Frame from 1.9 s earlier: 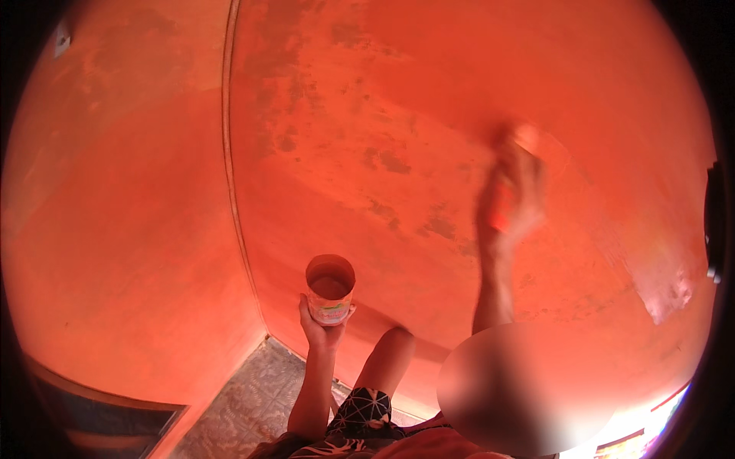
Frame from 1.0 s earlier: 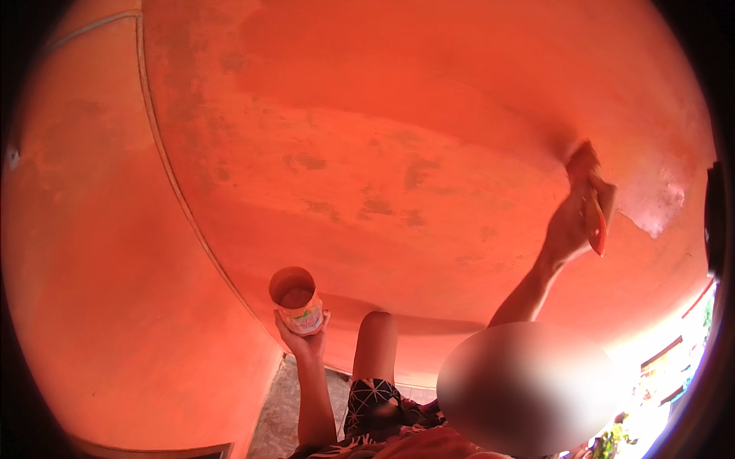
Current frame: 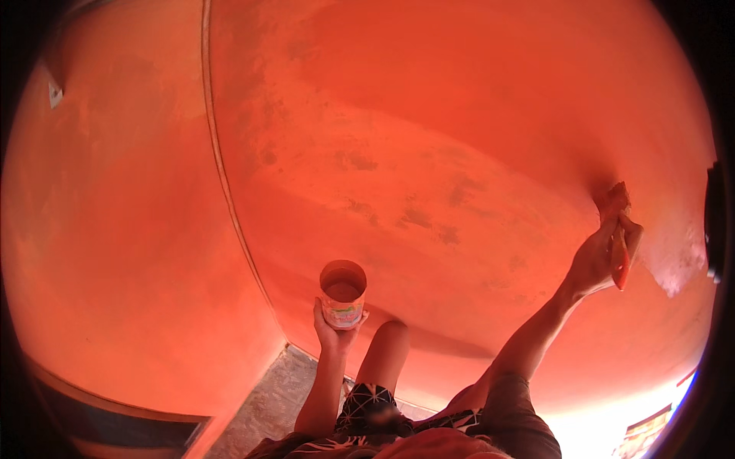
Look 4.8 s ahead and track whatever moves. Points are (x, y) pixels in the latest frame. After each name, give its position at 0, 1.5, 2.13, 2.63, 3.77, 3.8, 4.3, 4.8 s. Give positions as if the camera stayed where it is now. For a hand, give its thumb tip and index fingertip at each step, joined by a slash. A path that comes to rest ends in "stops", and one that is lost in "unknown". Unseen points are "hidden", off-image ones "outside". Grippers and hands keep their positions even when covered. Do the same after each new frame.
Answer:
orange paint cup with label: (343, 295) (312, 295) (292, 252) (318, 268) (306, 273) (305, 275) (327, 288) (308, 286)
paintbrush with orange-tipped handle: (618, 233) (587, 207) (642, 203) (688, 279) (505, 256) (516, 256) (665, 335) (424, 218)
left hand: (313, 298)/(337, 288) (285, 291)/(319, 289) (272, 252)/(303, 252) (296, 261)/(332, 262) (292, 271)/(323, 274) (292, 270)/(322, 273) (310, 287)/(339, 284) (291, 284)/(323, 282)
right hand: (616, 207)/(614, 205) (557, 198)/(585, 169) (638, 197)/(641, 193) (684, 271)/(691, 260) (519, 257)/(526, 235) (510, 256)/(515, 232) (665, 324)/(667, 315) (423, 211)/(428, 181)

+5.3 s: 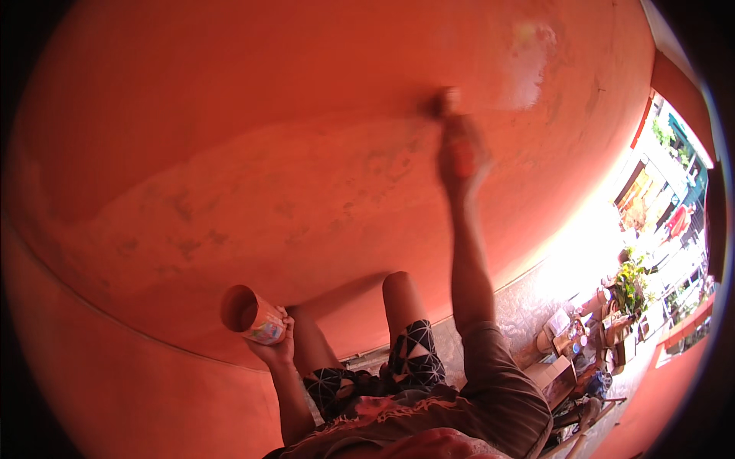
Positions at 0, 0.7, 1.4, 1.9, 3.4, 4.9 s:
orange paint cup with label: (253, 316) (251, 318) (251, 316) (250, 314) (264, 316) (344, 323)
paintbrush with orange-tipped handle: (456, 131) (503, 122) (477, 124) (239, 187) (457, 155) (334, 289)
left hand: (239, 326)/(258, 304) (237, 328)/(254, 306) (238, 325)/(254, 304) (237, 326)/(254, 304) (249, 330)/(263, 306) (310, 317)/(331, 297)
right hand: (453, 126)/(446, 120) (489, 116)/(485, 114) (474, 121)/(472, 123) (239, 204)/(221, 174) (450, 148)/(453, 148) (334, 310)/(329, 299)

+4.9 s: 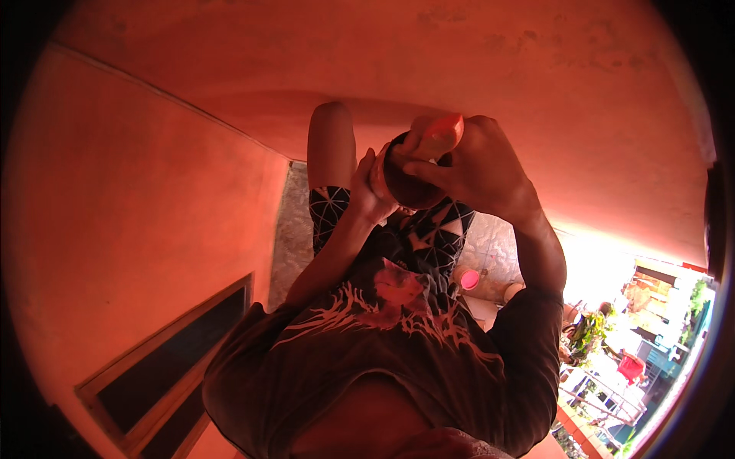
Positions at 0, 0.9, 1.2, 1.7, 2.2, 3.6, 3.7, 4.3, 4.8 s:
orange paint cup with label: (402, 172) (407, 162) (411, 156) (416, 144) (412, 144) (391, 123) (399, 123) (362, 85) (278, 101)
paintbrush with orange-tipped handle: (431, 142) (470, 148) (466, 166) (466, 169) (485, 139) (474, 96) (463, 94) (457, 16) outside
left hand: (368, 145)/(404, 137) (368, 139)/(404, 128) (372, 140)/(409, 134) (371, 133)/(407, 126) (371, 135)/(392, 122) (343, 117)/(365, 98) (345, 118)/(366, 97) (314, 92)/(346, 74) (249, 121)/(269, 97)
right hand: (416, 167)/(417, 150) (444, 164)/(431, 136) (454, 164)/(440, 140) (458, 165)/(450, 142) (462, 139)/(469, 132) (458, 97)/(466, 86) (438, 104)/(445, 89) (451, 5)/(456, 1) unknown

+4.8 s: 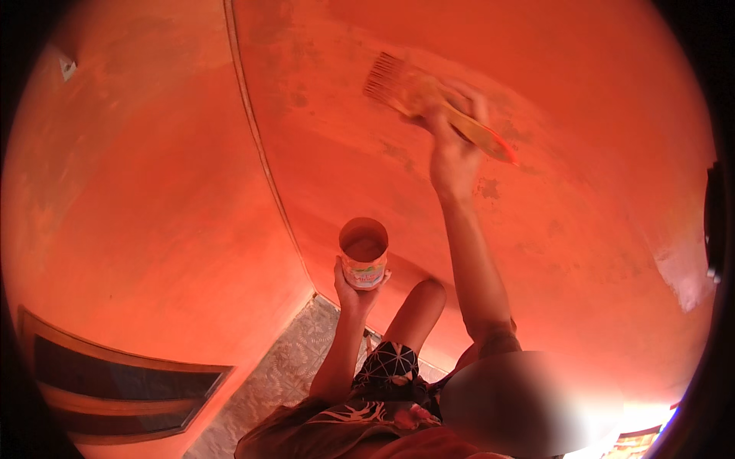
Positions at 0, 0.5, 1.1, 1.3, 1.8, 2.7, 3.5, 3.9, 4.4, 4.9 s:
orange paint cup with label: (364, 254) (352, 255) (360, 256) (350, 255) (354, 250) (339, 251) (339, 242) (344, 243) (343, 247) (351, 256)
paintbrush with orange-tipped handle: (436, 107) (413, 103) (473, 161) (329, 96) (601, 269) (510, 173) (328, 131) (624, 314) (299, 66) (625, 274)
left hand: (336, 257)/(359, 246) (325, 258)/(352, 248) (334, 257)/(360, 248) (328, 259)/(353, 248) (327, 252)/(351, 241) (317, 252)/(343, 243) (321, 238)/(351, 237) (320, 239)/(351, 237) (322, 244)/(349, 239) (322, 254)/(345, 245)
right hand: (428, 103)/(432, 92) (402, 95)/(400, 79) (456, 156)/(468, 119) (322, 107)/(327, 95) (599, 263)/(600, 257) (500, 164)/(507, 138) (340, 138)/(332, 96) (632, 297)/(633, 288) (289, 80)/(284, 54) (611, 251)/(618, 240)

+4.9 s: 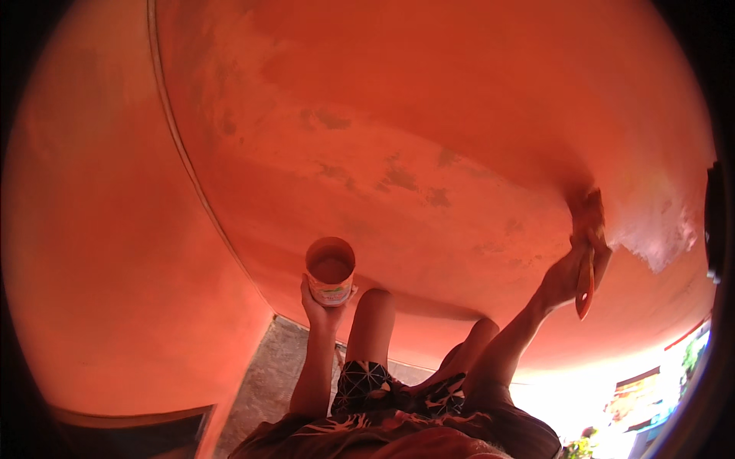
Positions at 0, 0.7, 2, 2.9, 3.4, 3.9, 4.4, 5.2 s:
orange paint cup with label: (331, 272) (323, 271) (324, 275) (330, 255) (337, 242) (338, 248) (337, 251) (348, 252)
paintbrush with orange-tipped handle: (590, 250) (272, 59) (551, 219) (578, 227) (629, 234) (601, 267) (551, 251) (637, 269)
left hand: (303, 274)/(324, 262) (292, 277)/(312, 261) (296, 277)/(320, 263) (311, 251)/(345, 250) (322, 234)/(355, 239) (322, 239)/(354, 244) (327, 246)/(352, 248) (332, 243)/(371, 246)
right hand: (576, 234)/(581, 224) (268, 70)/(267, 54) (546, 208)/(547, 199) (576, 216)/(581, 208) (630, 224)/(640, 203) (601, 260)/(607, 254) (549, 237)/(560, 218) (651, 255)/(661, 243)

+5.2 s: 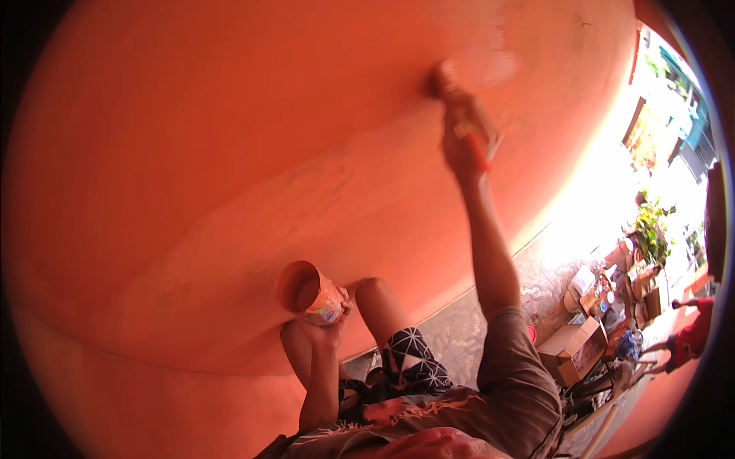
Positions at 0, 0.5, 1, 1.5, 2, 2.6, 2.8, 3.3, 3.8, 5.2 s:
orange paint cup with label: (310, 294) (303, 307) (312, 302) (317, 307) (325, 309) (332, 307) (335, 309) (321, 326) (332, 314) (313, 307)
paintbrush with orange-tipped handle: (462, 117) (403, 134) (317, 162) (411, 119) (238, 219) (352, 135) (232, 216) (175, 237) (465, 104) (327, 209)
left hand: (298, 298)/(317, 280) (294, 314)/(310, 296) (303, 312)/(315, 292) (303, 318)/(318, 297) (312, 322)/(324, 299) (319, 321)/(328, 298) (321, 324)/(328, 302) (311, 341)/(317, 317) (317, 330)/(326, 307) (305, 314)/(318, 296)
right hand: (463, 95)/(460, 79) (388, 151)/(386, 136) (315, 161)/(310, 136) (398, 127)/(400, 113) (243, 212)/(222, 196) (340, 125)/(331, 119) (229, 216)/(209, 201) (180, 243)/(172, 232) (445, 96)/(444, 88) (322, 217)/(308, 199)

